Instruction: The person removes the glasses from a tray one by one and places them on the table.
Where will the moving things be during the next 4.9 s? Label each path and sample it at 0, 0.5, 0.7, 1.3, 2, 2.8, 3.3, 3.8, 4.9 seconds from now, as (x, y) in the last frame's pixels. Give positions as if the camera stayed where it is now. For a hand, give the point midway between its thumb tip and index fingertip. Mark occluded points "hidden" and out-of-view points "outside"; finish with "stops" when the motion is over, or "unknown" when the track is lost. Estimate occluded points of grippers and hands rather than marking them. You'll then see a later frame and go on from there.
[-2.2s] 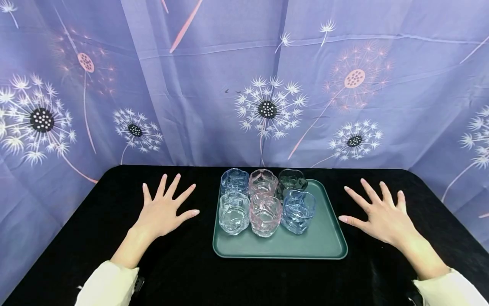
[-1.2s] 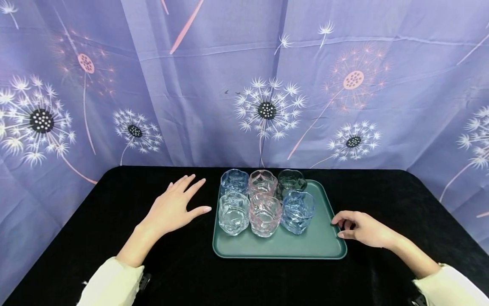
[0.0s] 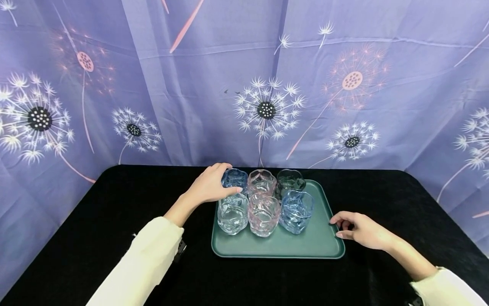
blue glass tumbler: (235, 183) (235, 182) (235, 182) (235, 182) (235, 182) (219, 176) (191, 174) (159, 177) (146, 181)
left hand: (239, 177) (243, 177) (243, 177) (243, 177) (242, 177) (227, 165) (198, 163) (166, 166) (150, 170)

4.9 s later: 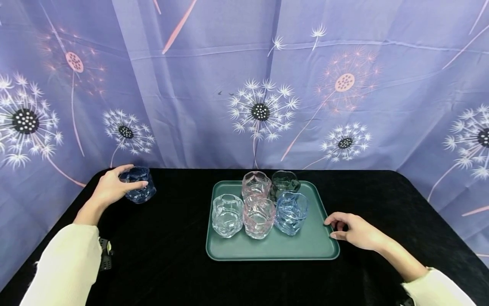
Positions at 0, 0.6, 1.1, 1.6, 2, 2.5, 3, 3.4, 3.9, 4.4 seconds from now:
left hand: (142, 173) (143, 172) (140, 169) (153, 167) (184, 178) (220, 202) (236, 213) stops

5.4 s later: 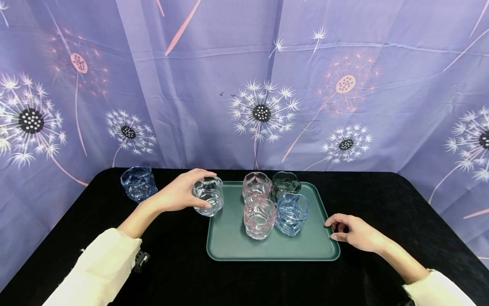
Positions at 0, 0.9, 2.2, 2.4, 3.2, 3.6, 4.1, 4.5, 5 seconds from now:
clear glass tumbler: (208, 196) (178, 182) (172, 180) stops
left hand: (216, 191) (185, 175) (178, 172) (177, 172) (177, 172) (178, 170) (182, 167) (197, 168) (225, 175)

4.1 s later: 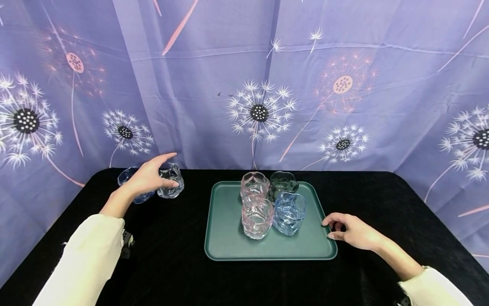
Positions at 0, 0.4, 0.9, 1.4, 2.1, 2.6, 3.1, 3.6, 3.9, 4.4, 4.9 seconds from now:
pink glass tumbler: (255, 185) (255, 185) (255, 185) (255, 185) (255, 185) (256, 185) (256, 185) (256, 185) (257, 185) (255, 184) (244, 185)
left hand: (179, 168) (195, 168) (223, 175) (249, 178) (262, 181) (266, 181) (265, 180) (264, 181) (264, 182) (261, 179) (251, 176)

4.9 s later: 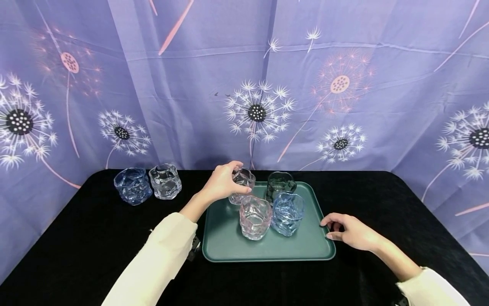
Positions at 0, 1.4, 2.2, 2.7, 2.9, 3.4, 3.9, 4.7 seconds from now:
pink glass tumbler: (241, 185) (184, 202) (137, 211) (117, 211) (115, 210) stops
left hand: (249, 177) (191, 191) (144, 198) (123, 198) (121, 196) (119, 197) (119, 196) (130, 185)

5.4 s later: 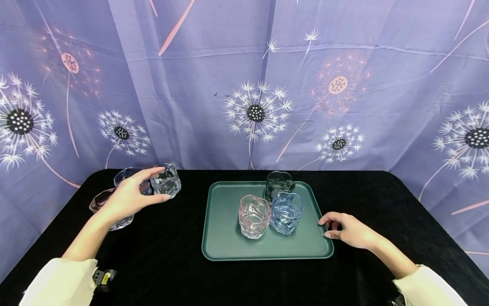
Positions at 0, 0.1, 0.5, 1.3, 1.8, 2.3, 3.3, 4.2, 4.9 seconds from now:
pink glass tumbler: (254, 217) (254, 217) (254, 217) (254, 217) (255, 217) (255, 218) (240, 210) (184, 203) (158, 205)
left hand: (170, 181) (176, 183) (206, 191) (256, 211) (265, 210) (265, 209) (248, 202) (189, 192) (163, 193)

